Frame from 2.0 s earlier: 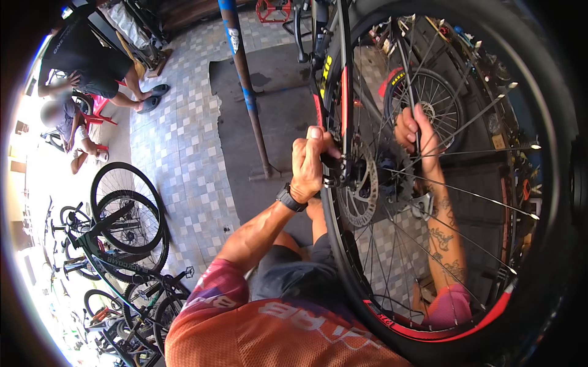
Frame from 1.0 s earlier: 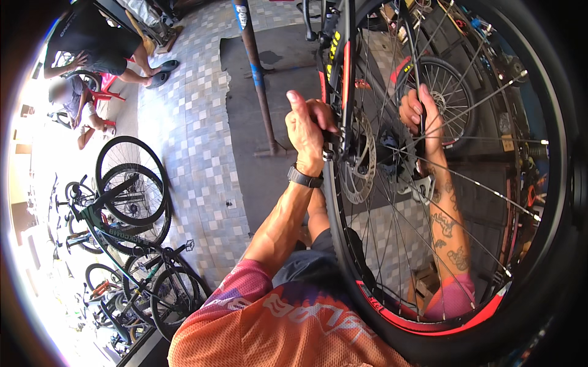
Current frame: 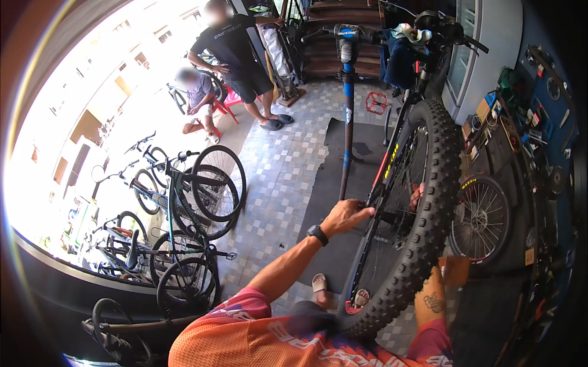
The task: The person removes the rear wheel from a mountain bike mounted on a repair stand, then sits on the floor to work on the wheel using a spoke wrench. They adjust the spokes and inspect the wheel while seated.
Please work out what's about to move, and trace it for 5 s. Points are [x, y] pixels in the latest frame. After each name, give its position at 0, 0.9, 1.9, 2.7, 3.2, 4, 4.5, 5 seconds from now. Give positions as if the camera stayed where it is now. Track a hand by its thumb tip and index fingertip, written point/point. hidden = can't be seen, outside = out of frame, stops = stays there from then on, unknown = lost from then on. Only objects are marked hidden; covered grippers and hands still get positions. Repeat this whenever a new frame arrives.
knobby-tired rear bicycle wheel with disc rotor: [409, 216] [373, 212] [362, 218] [362, 218] [384, 202] [407, 180] [422, 169] [424, 165]
left hand: [372, 205]/[360, 212] [327, 260]/[336, 262] [305, 327]/[307, 330] [329, 307]/[324, 304] [308, 347]/[305, 341] [309, 356]/[294, 361] [320, 352]/[309, 349] [321, 350]/[311, 349]
right hand: [418, 181]/[413, 195] [392, 349]/[390, 357] [412, 299]/[414, 300] [475, 129]/[475, 131] [460, 39]/[473, 51] [459, 38]/[466, 51] stops

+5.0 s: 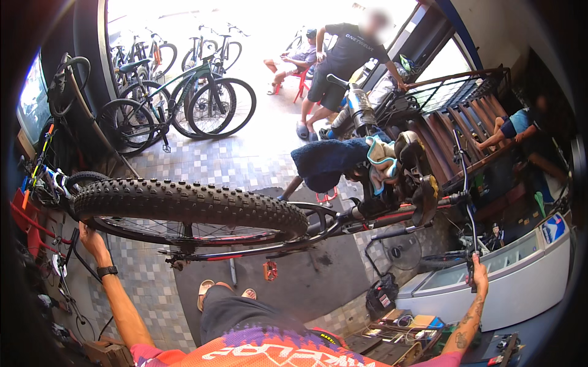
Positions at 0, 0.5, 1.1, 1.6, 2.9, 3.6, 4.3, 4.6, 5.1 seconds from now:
knobby-tired rear bicycle wheel with disc rotor: [189, 215] [190, 215] [185, 218] [215, 241] [190, 234] [185, 215] [162, 225] [181, 244] [152, 244]
left hand: [89, 219]/[89, 212] [89, 220]/[89, 212] [79, 217]/[80, 205] [71, 194]/[78, 176] [102, 225]/[114, 187] [117, 203]/[124, 202] [128, 221]/[138, 221] [132, 235]/[143, 232] [162, 295]/[160, 293]
right hand: [475, 252]/[470, 270] [475, 253]/[469, 269] [476, 250]/[468, 266] [474, 250]/[464, 266] [476, 259]/[483, 259] [221, 345]/[225, 345] outside [206, 347]/[207, 346] [155, 321]/[153, 323]

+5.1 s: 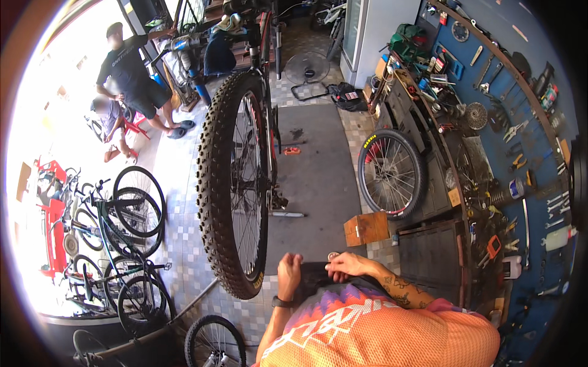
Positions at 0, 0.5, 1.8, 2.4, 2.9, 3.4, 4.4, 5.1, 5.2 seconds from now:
left hand: [300, 255]/[299, 259] [305, 248]/[307, 249] [197, 326]/[198, 309] [198, 286]/[195, 276] [223, 262]/[215, 239] [221, 286]/[216, 250] [208, 271]/[215, 251] [212, 260]/[217, 248] [212, 260]/[219, 249]
right hand: [330, 270]/[333, 276] [333, 250]/[328, 239] [317, 350]/[306, 347] outside [257, 238]/[237, 216] [304, 176]/[252, 161] [506, 111]/[474, 88] [319, 97]/[243, 160] [284, 83]/[216, 164]

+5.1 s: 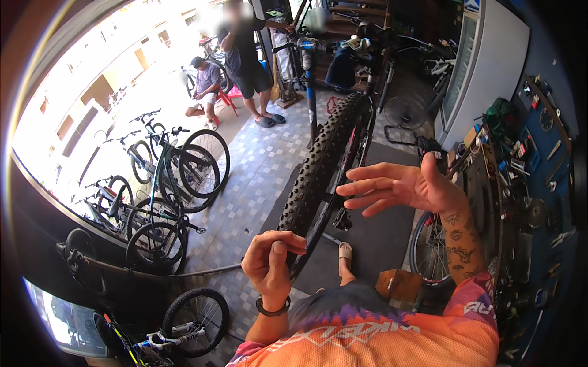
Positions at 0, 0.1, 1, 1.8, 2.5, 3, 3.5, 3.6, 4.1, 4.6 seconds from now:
left hand: [277, 241]/[286, 233] [277, 241]/[287, 235] [252, 278]/[232, 246] [271, 268]/[240, 243] [228, 291]/[209, 266] [216, 277]/[199, 260] [232, 261]/[221, 247] [237, 260]/[228, 245] [272, 241]/[263, 224] [287, 194]/[268, 175]
right hand: [435, 144]/[350, 170] [420, 122]/[328, 161] [290, 121]/[300, 107] [313, 87]/[316, 80] [298, 290]/[289, 278] [301, 290]/[293, 281] unknown

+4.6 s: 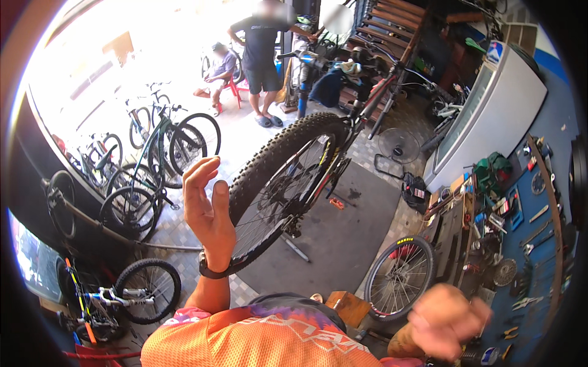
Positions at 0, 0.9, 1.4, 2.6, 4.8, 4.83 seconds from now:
left hand: [223, 182]/[215, 163] [261, 122]/[264, 74] [306, 130]/[292, 100] [303, 133]/[280, 100] [305, 134]/[286, 98] [305, 134]/[286, 98]
right hand: [447, 336]/[452, 302] [353, 326]/[356, 327] [362, 311]/[362, 314] [352, 299]/[351, 302] [350, 315]/[348, 320] [350, 315]/[349, 320]

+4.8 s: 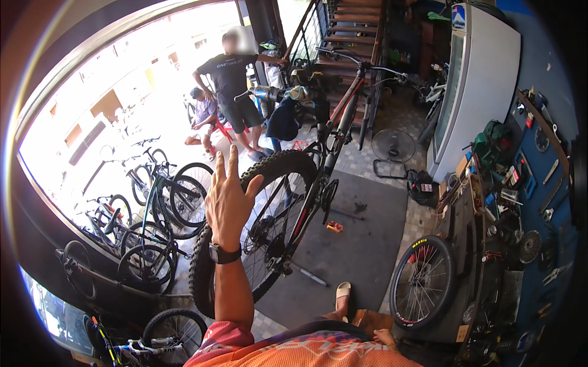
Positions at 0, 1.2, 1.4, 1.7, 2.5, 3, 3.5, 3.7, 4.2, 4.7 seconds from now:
left hand: [259, 178]/[231, 148] [252, 166]/[213, 132] [254, 166]/[220, 132] [255, 164]/[216, 128] [246, 170]/[205, 140] [217, 166]/[187, 152] [374, 340]/[385, 330] [280, 321]/[278, 307] [227, 291]/[200, 259] [179, 299]/[165, 276]
right hand: [373, 330]/[373, 334] [373, 323]/[373, 326] [374, 318]/[374, 321] [375, 330]/[375, 334] [371, 328]/[370, 332] [372, 332]/[373, 336] [390, 324]/[391, 328] [372, 329]/[374, 332] [337, 338]/[341, 340] [342, 362]/[346, 364]

